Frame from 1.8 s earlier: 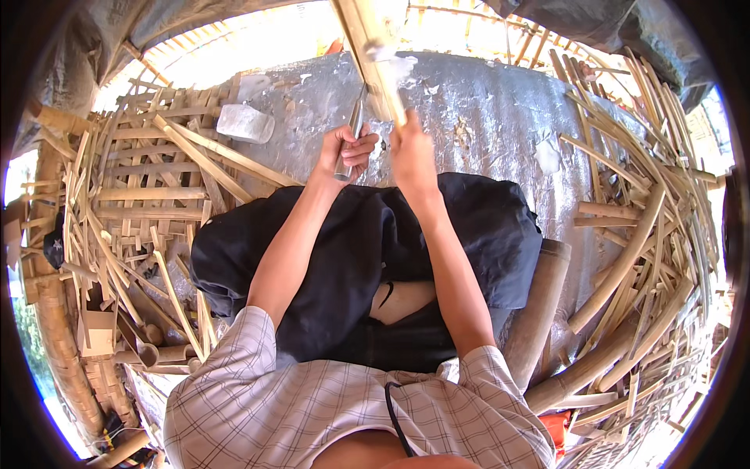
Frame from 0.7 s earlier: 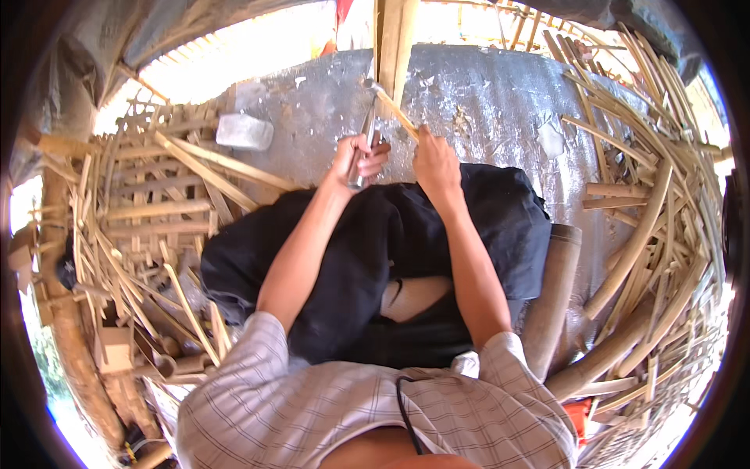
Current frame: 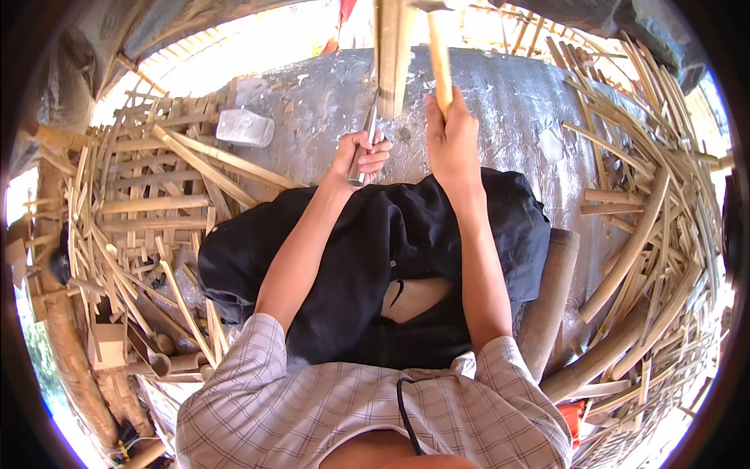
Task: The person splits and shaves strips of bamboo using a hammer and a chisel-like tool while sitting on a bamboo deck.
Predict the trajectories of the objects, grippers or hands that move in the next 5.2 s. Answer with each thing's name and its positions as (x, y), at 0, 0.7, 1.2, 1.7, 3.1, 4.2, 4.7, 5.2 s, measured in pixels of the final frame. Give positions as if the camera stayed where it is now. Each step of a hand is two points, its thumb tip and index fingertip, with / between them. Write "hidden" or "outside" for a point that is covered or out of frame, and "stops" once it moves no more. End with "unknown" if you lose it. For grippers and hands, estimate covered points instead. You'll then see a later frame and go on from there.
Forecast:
wooden-handled hammer: (442, 64) (432, 122) (445, 93) (399, 127) (408, 100) (401, 131) (395, 130) (404, 135)
steel-handled knife: (369, 129) (399, 132) (382, 134) (355, 134) (348, 127) (349, 124) (349, 128) (356, 133)
wide split bamboo section: (394, 47) (512, 75) (490, 41) (388, 2) (464, 46) (450, 23) (449, 27) (484, 62)
left hand: (370, 144)/(373, 143) (400, 158)/(399, 152) (380, 154)/(387, 147) (351, 155)/(358, 148) (338, 145)/(339, 126) (338, 144)/(337, 125) (338, 147)/(339, 126) (339, 151)/(344, 130)
right hand: (426, 100)/(439, 108) (441, 145)/(448, 150) (428, 126)/(431, 137) (390, 146)/(409, 163) (405, 136)/(415, 145) (405, 151)/(415, 159) (402, 150)/(411, 156) (409, 158)/(418, 164)

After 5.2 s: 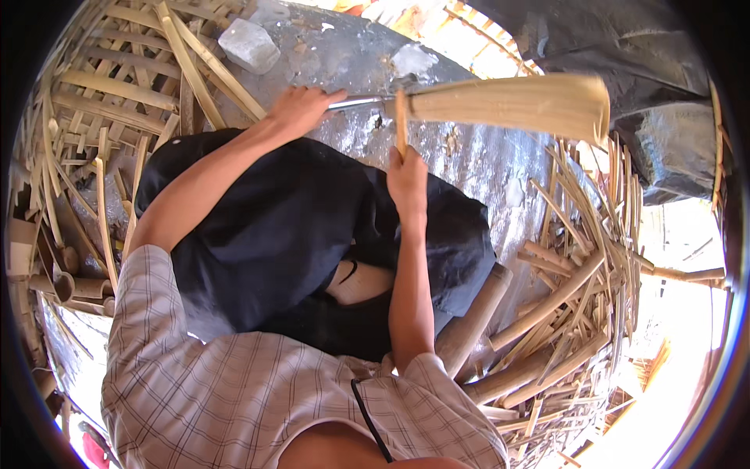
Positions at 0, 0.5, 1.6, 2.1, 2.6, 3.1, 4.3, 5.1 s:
wooden-handled hammer: (401, 125) (399, 127) (441, 113) (432, 118) (425, 112) (412, 113) (453, 92) (398, 127)
wide split bamboo section: (504, 102) (500, 100) (498, 184) (491, 53) (475, 36) (414, 39) (436, 43) (480, 36)
left hand: (330, 111)/(346, 94) (332, 113)/(345, 97) (336, 120)/(352, 100) (337, 117)/(343, 97) (334, 115)/(336, 99) (332, 112)/(330, 96) (326, 117)/(330, 100) (327, 119)/(337, 103)
right hand: (396, 148)/(400, 156) (405, 139)/(390, 161) (423, 148)/(423, 159) (416, 149)/(420, 164) (414, 141)/(421, 157) (407, 142)/(416, 156) (422, 128)/(426, 139) (398, 154)/(405, 157)

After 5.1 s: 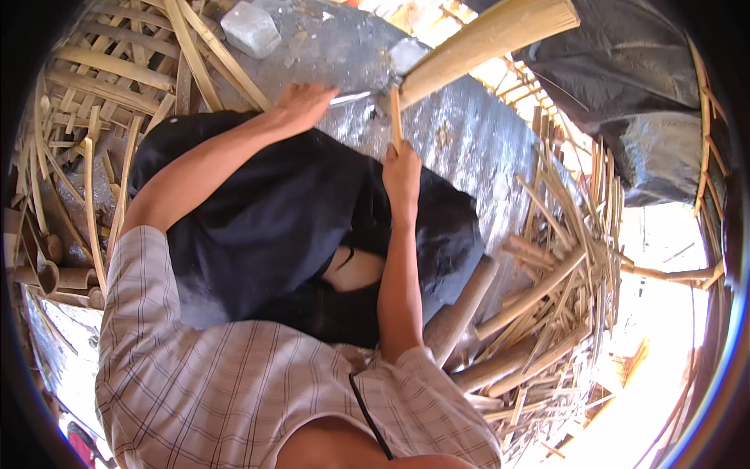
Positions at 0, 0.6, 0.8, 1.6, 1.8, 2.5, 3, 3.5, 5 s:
wooden-handled hammer: (396, 121) (397, 130) (452, 96) (424, 124) (435, 126) (504, 172) (540, 244) (542, 251) (561, 297)
steel-handled knife: (349, 98) (349, 101) (347, 102) (353, 106) (348, 106) (329, 118) (332, 128) stops
wide split bamboo section: (483, 40) (473, 41) (476, 51) (502, 149) (473, 173) (499, 187) (491, 183) (545, 126) hidden
left hand: (325, 108)/(336, 93) (322, 108)/(328, 96) (324, 112)/(334, 92) (323, 115)/(339, 95) (316, 113)/(328, 99) (328, 106)/(327, 100) (410, 142)/(436, 124) (491, 28)/(524, 52) unknown
right hand: (394, 146)/(400, 150) (396, 147)/(404, 153) (414, 125)/(418, 135) (410, 147)/(414, 162) (418, 144)/(419, 157) (485, 171)/(482, 181) (525, 237)/(521, 247) (526, 245)/(521, 252) (550, 286)/(543, 292)

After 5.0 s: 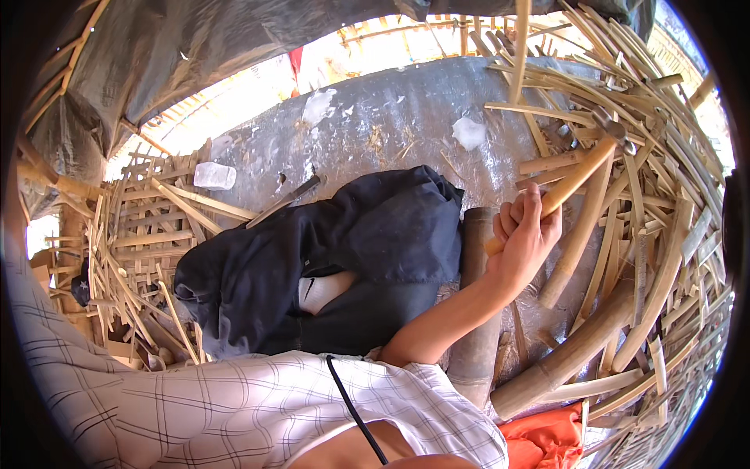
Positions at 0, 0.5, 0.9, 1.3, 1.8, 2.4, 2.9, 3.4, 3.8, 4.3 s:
wooden-handled hammer: (570, 184) (570, 180) (488, 130) (418, 123) (382, 141) (346, 153) (240, 68) (199, 48) (202, 46) (235, 62)
wide split bamboo section: hidden hidden hidden (266, 77) (271, 151) (228, 118) (245, 103) (239, 92) (264, 89) (276, 99)
right hand: (536, 182)/(534, 198) (528, 183)/(530, 200) (454, 152)/(458, 167) (397, 144)/(404, 157) (375, 164)/(383, 169) (343, 175)/(352, 180) (251, 86)/(267, 116) (215, 67)/(243, 86) (218, 61)/(248, 76) (240, 75)/(271, 94)

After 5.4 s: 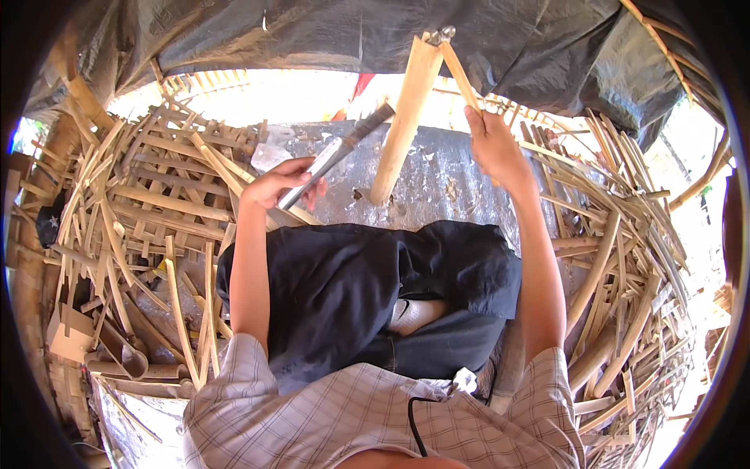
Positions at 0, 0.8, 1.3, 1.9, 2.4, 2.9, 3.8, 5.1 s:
wooden-handled hammer: (463, 84) (422, 95) (417, 107) (414, 113) (459, 101) (447, 83) (442, 82) (494, 32)
steel-handled knife: (335, 156) (358, 93) (375, 90) (373, 80) (374, 82) (365, 92) (377, 106) (410, 108)
wide split bamboo section: (407, 117) (402, 123) (410, 109) (401, 112) (407, 125) (402, 129) (396, 134) (407, 117)
left hand: (310, 173)/(326, 175) (350, 102)/(359, 124) (358, 104)/(366, 126) (369, 87)/(365, 110) (371, 95)/(367, 115) (361, 108)/(361, 127) (376, 117)/(368, 121) (432, 119)/(414, 144)
right hand: (469, 111)/(473, 134) (417, 105)/(417, 137) (416, 105)/(403, 137) (416, 109)/(409, 134) (458, 118)/(446, 148) (457, 108)/(459, 132) (448, 109)/(452, 132) (500, 70)/(511, 95)

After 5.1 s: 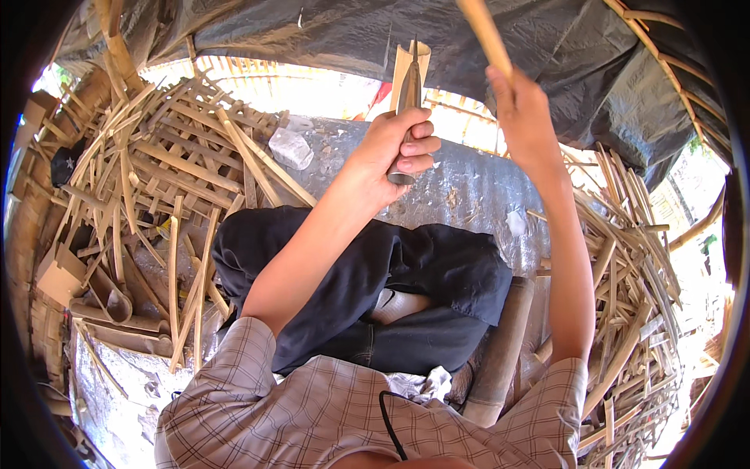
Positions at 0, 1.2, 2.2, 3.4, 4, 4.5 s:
wooden-handled hammer: (490, 41) (476, 108) (455, 151) (517, 73) (544, 75) (596, 110)
steel-handled knife: (410, 96) (386, 90) (399, 102) (408, 116) (413, 118) (454, 145)
wide split bamboo section: (407, 103) (391, 111) (414, 119) (422, 127) (409, 117) (424, 126)
left hand: (428, 108)/(409, 126) (411, 103)/(392, 118) (417, 119)/(393, 134) (417, 133)/(396, 145) (427, 141)/(409, 150) (468, 175)/(449, 182)
right hand: (491, 72)/(503, 98) (488, 124)/(502, 138) (478, 160)/(489, 174) (506, 101)/(513, 129) (518, 106)/(521, 125) (551, 143)/(549, 178)

